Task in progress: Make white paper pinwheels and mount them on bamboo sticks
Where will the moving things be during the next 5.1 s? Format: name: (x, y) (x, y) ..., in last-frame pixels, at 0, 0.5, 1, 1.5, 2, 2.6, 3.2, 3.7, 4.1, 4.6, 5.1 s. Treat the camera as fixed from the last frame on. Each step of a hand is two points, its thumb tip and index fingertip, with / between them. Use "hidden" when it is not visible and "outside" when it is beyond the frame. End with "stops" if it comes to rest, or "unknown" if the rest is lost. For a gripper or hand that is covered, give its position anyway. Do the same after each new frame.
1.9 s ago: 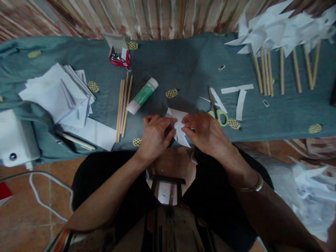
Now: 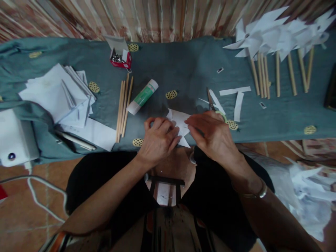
left hand: (180, 138)/(179, 131) (179, 136)/(179, 130) (179, 143)/(180, 131) (180, 142)/(179, 130) (177, 144)/(178, 133) stops
right hand: (189, 126)/(183, 126) (187, 137)/(176, 130) (191, 135)/(176, 130) (186, 138)/(175, 131) (182, 134)/(175, 133) (189, 134)/(176, 128) (183, 134)/(173, 130) (186, 134)/(176, 131) (190, 131)/(176, 129) (187, 130)/(177, 127) (198, 120)/(187, 117)

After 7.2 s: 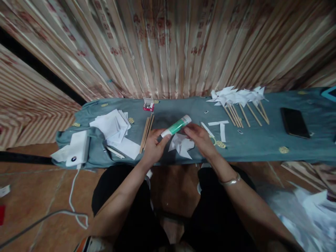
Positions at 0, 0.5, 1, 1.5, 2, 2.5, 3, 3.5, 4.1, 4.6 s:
green and white glue stick: (177, 127) (204, 130) (184, 125) (174, 129) (164, 129) (164, 132) (166, 134) (175, 127) (176, 130) (176, 131)
white glue stick cap: (165, 134) (180, 146) (162, 127) (152, 130) (145, 128) (146, 128) (148, 128) (153, 124) stops
left hand: (169, 134)/(170, 132) (188, 149)/(184, 142) (178, 124)/(172, 122) (166, 128)/(163, 124) (158, 124)/(156, 125) (160, 128)/(159, 126) (162, 128)/(160, 128) (165, 120)/(167, 118) (164, 122)/(168, 119) (164, 125)/(169, 121)
right hand: (184, 129)/(183, 126) (211, 128)/(208, 126) (195, 127)/(190, 125) (185, 130)/(182, 136) (167, 139)/(167, 134) (167, 143)/(167, 144) (173, 145)/(169, 144) (181, 136)/(177, 137) (183, 138)/(180, 135) (183, 139)/(179, 136)

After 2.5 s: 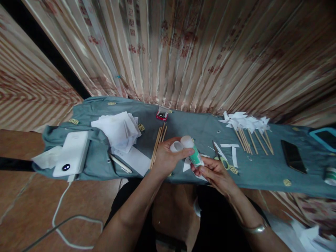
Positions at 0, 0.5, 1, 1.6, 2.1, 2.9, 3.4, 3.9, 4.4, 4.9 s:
white paper pinwheel being folded: (192, 169) (192, 169) (192, 169) (192, 169) (192, 169) (192, 169) (192, 169) (199, 164) stops
green and white glue stick: (193, 153) (195, 156) (204, 150) (206, 153) (207, 155) (210, 148) (223, 147) (214, 155) (210, 156) (208, 155)
white glue stick cap: (176, 147) (179, 147) (185, 144) (187, 146) (187, 148) (185, 150) (175, 147) (174, 154) stops
left hand: (197, 151)/(188, 146) (200, 152)/(190, 147) (204, 143)/(199, 138) (204, 146)/(202, 141) (205, 149)/(205, 143) (201, 148)/(195, 142) (177, 151)/(179, 140) (195, 165)/(198, 163) (192, 170)/(196, 169) (193, 171)/(195, 169)
right hand: (198, 168)/(192, 166) (203, 170)/(194, 167) (211, 161)/(201, 158) (212, 163)/(205, 158) (212, 164)/(204, 158) (210, 151)/(209, 148) (215, 148)/(215, 149) (204, 161)/(208, 161) (201, 162)/(205, 161) (199, 161)/(205, 162)

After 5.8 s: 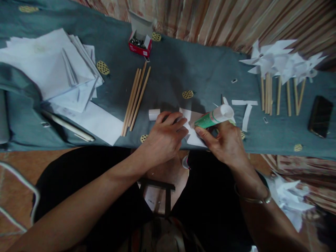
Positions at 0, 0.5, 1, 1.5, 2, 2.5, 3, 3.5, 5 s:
white paper pinwheel being folded: (190, 128) (189, 128) (189, 128) (195, 129) (206, 139) (206, 139) (206, 139) (206, 139) (199, 126)
green and white glue stick: (212, 118) (208, 116) (209, 118) (245, 106) (242, 103) (214, 105) (205, 107) (196, 109) (170, 104)
white glue stick cap: (154, 114) (154, 114) (154, 114) (154, 114) (154, 114) (163, 110) (168, 112) (173, 112) (153, 112)
left hand: (181, 136)/(185, 135) (181, 136)/(186, 135) (181, 135)/(187, 135) (181, 136)/(185, 135) (165, 122)/(168, 100) (166, 117)/(168, 104) (171, 119)/(174, 103) (175, 119)/(178, 106) (184, 138)/(189, 131)
right hand: (196, 128)/(201, 125) (192, 125)/(198, 122) (194, 128)/(200, 127) (220, 110)/(224, 112) (250, 97)/(228, 109) (221, 105)/(213, 108) (211, 108)/(207, 109) (201, 111)/(196, 110) (191, 137)/(189, 138)

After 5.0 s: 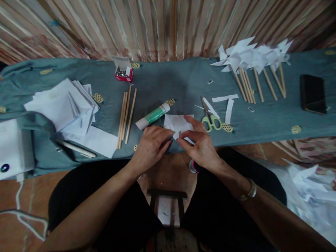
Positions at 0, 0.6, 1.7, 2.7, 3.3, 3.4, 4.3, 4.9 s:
right hand: (178, 139)/(178, 141) (179, 137)/(180, 140) (182, 135)/(179, 132) (194, 128)/(188, 117) (191, 135)/(178, 129) (190, 134)/(179, 128) (179, 135)/(178, 138) (181, 134)/(180, 137)

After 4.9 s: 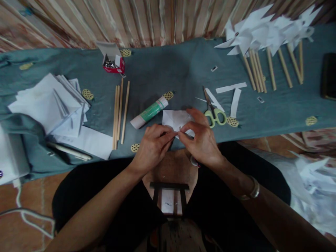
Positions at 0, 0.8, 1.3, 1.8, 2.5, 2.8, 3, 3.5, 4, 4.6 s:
white paper pinwheel being folded: (177, 125) (177, 125) (178, 125) (178, 125) (177, 126) (176, 126) (177, 127) (180, 128) (179, 134) (179, 134)
green and white glue stick: (150, 112) (150, 112) (150, 112) (150, 112) (150, 112) (150, 112) (150, 112) (150, 112) (151, 111) (180, 112)
white glue stick cap: (137, 122) (137, 122) (137, 122) (137, 122) (137, 122) (137, 122) (137, 122) (137, 122) (138, 121) (157, 128)
left hand: (172, 139)/(179, 134) (173, 139)/(178, 135) (173, 139)/(178, 135) (173, 139)/(178, 135) (173, 140)/(178, 136) (173, 141)/(178, 136) (173, 140)/(177, 136) (172, 139)/(176, 132) (147, 121)/(141, 106) (172, 131)/(173, 119)
right hand: (181, 131)/(180, 135) (180, 132)/(180, 131) (180, 133)/(180, 128) (181, 133)/(177, 127) (184, 135)/(174, 134) (183, 136)/(173, 132) (190, 137)/(177, 129) (195, 128)/(190, 117) (191, 118)/(187, 107) (179, 107)/(180, 113)

